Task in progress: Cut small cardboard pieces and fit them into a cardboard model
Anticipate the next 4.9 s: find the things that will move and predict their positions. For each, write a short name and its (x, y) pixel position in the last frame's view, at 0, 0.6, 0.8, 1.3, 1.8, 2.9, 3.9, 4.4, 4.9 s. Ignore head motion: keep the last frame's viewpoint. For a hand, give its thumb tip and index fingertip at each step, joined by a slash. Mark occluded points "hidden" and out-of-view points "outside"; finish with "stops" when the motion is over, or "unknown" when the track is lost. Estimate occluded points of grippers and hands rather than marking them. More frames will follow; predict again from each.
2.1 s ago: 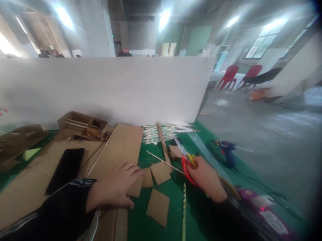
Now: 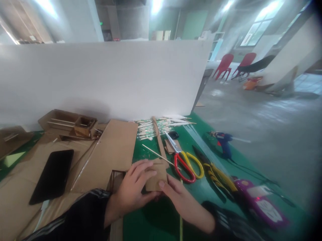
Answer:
small cardboard square: (156, 177) (156, 177) (155, 176) (155, 180) (154, 175) (151, 199) (152, 205) stops
left hand: (158, 191)/(156, 174) (156, 189)/(154, 172) (155, 191)/(152, 172) (157, 197)/(153, 175) (156, 205)/(150, 171) (139, 209)/(146, 202) (140, 211)/(153, 198) (142, 214)/(153, 208) (142, 214)/(151, 211)
right hand: (158, 180)/(151, 173) (168, 172)/(153, 170) (165, 175)/(150, 172) (165, 187)/(150, 171) (155, 189)/(154, 167) (158, 205)/(150, 192) (157, 213)/(147, 210) (157, 212)/(148, 206) (157, 212)/(149, 207)

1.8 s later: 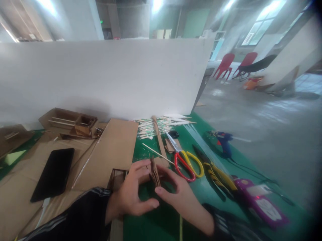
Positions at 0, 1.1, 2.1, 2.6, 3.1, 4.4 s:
small cardboard square: (154, 174) (151, 200) (151, 204) (150, 203) (150, 203) (146, 203)
small cardboard square: (139, 175) (139, 175) (139, 175) (139, 175) (139, 175) (154, 202)
left hand: (156, 203)/(150, 170) (140, 207)/(147, 200) (141, 209)/(153, 197) (143, 211)/(153, 206) (143, 212)/(152, 209) (144, 203)/(139, 203)
right hand: (155, 187)/(155, 166) (158, 203)/(150, 190) (158, 211)/(148, 208) (157, 210)/(148, 204) (157, 210)/(149, 205) (153, 202)/(147, 204)

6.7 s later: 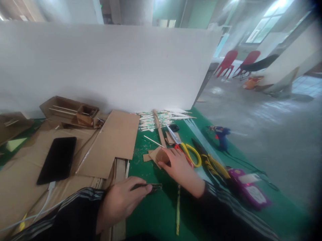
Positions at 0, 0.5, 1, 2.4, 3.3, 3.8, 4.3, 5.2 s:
small cardboard square: (149, 187) (149, 187) (150, 186) (150, 184) (150, 171) (151, 174) (148, 181) (144, 195)
small cardboard square: (159, 157) (152, 177) (153, 182) hidden hidden hidden hidden hidden
left hand: (143, 193)/(151, 189) (144, 192)/(151, 187) (145, 189)/(147, 186) (143, 188)/(146, 181) (142, 181)/(139, 161) (139, 182)/(139, 166) (143, 184)/(145, 173) (145, 192)/(142, 189)
right hand: (161, 162)/(160, 148) (161, 178)/(153, 178) (166, 188)/(155, 191) (155, 190)/(151, 185) (154, 171)/(146, 173) (151, 180)/(147, 170) (148, 192)/(148, 184) (171, 165)/(169, 163)

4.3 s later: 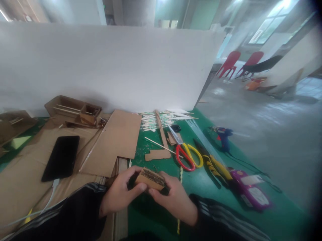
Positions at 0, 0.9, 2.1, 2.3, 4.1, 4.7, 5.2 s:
yellow patterned pencil: (179, 222) (179, 222) (179, 204) (187, 204) (166, 178) (167, 175) (167, 174)
small cardboard square: (150, 180) (146, 194) (145, 193) (145, 193) (144, 196) stops
left hand: (145, 183)/(147, 173) (147, 191)/(144, 188) (146, 188)/(146, 180) (146, 188)/(145, 180) (142, 186)/(144, 182) stops
right hand: (151, 191)/(150, 184) (173, 165)/(171, 163) (175, 178)/(173, 175) (177, 180)/(171, 180) (146, 167)/(147, 174) (148, 168)/(147, 175) (149, 167)/(148, 177)

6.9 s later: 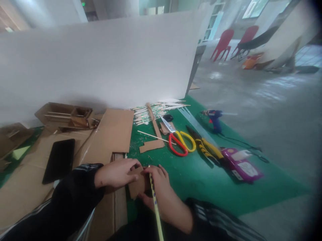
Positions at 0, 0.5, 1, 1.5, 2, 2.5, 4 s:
yellow patterned pencil: (155, 204) (159, 210) (183, 199) (185, 200) (182, 193) (189, 193) (187, 193)
small cardboard square: (138, 183) (135, 190) (151, 165) (153, 168) (160, 163) stops
small cardboard square: hidden hidden (141, 177) (140, 189) stops
small cardboard square: hidden hidden hidden (146, 167) (133, 150) stops
left hand: (139, 177)/(141, 169) (133, 185)/(135, 176) (137, 170)/(141, 159) (139, 166)/(138, 164) (136, 158)/(136, 142) (153, 166)/(155, 162) (154, 169)/(157, 166)
right hand: (142, 196)/(143, 174) (142, 203)/(143, 176) (160, 173)/(162, 161) (162, 175)/(162, 164) (168, 167)/(166, 157) (166, 169)/(164, 162) (165, 169)/(163, 167)

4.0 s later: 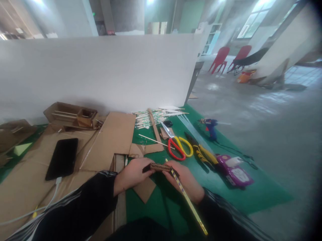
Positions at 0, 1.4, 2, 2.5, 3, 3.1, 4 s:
yellow patterned pencil: (185, 194) (187, 203) (200, 169) (198, 206) (182, 215) stops
small cardboard square: (159, 167) (156, 177) stops
left hand: (154, 171)/(157, 168) (156, 174)/(149, 172) (157, 176)/(152, 173) (157, 177)/(153, 174) (158, 176)/(153, 173) (158, 176)/(151, 173) (133, 188)/(137, 175)
right hand: (165, 172)/(163, 169) (167, 185)/(169, 175) (172, 160)/(174, 174) (166, 181)/(162, 183) (164, 197)/(157, 194) (165, 197)/(157, 194) (164, 196)/(159, 198)

